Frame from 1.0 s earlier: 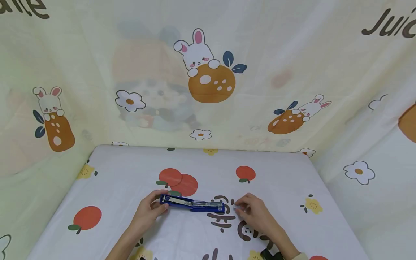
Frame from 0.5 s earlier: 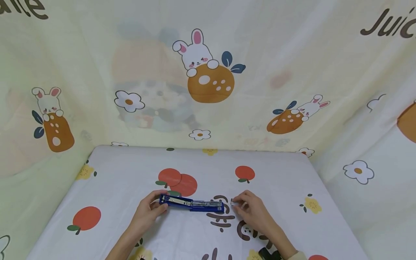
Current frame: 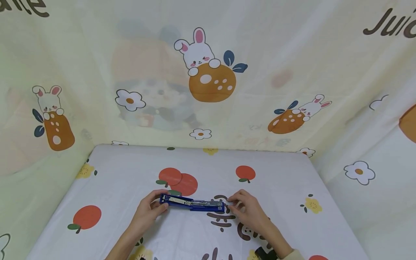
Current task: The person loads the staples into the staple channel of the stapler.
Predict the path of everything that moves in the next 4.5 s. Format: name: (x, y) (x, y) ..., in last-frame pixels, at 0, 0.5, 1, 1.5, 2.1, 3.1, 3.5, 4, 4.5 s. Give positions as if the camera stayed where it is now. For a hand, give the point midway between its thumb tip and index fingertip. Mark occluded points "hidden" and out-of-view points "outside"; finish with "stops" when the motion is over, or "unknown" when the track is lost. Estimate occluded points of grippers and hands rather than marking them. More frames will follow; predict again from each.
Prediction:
silver strip of staples: (229, 204) (226, 203) (222, 203) (220, 203) (219, 203) stops
right hand: (234, 202) (230, 202) (228, 202) (225, 202) stops

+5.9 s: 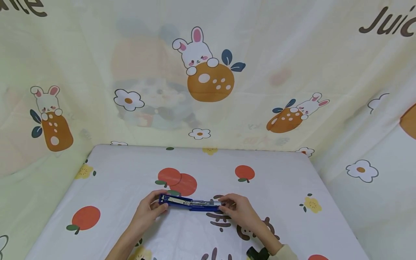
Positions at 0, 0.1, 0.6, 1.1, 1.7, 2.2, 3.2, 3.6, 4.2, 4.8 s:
blue stapler: (191, 204) (191, 204) (191, 204) (191, 204) (192, 204) (192, 203) (195, 202) (196, 203) (199, 203) (201, 203)
left hand: (176, 196) (176, 196) (177, 196) (177, 195) (180, 194) (182, 193) (189, 195) (192, 195) (196, 194) (199, 194)

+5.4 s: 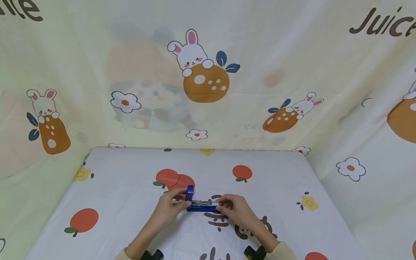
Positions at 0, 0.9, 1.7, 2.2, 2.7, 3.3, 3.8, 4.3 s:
left hand: (198, 194) (201, 195) (205, 196) (206, 196) (207, 196) (210, 198) stops

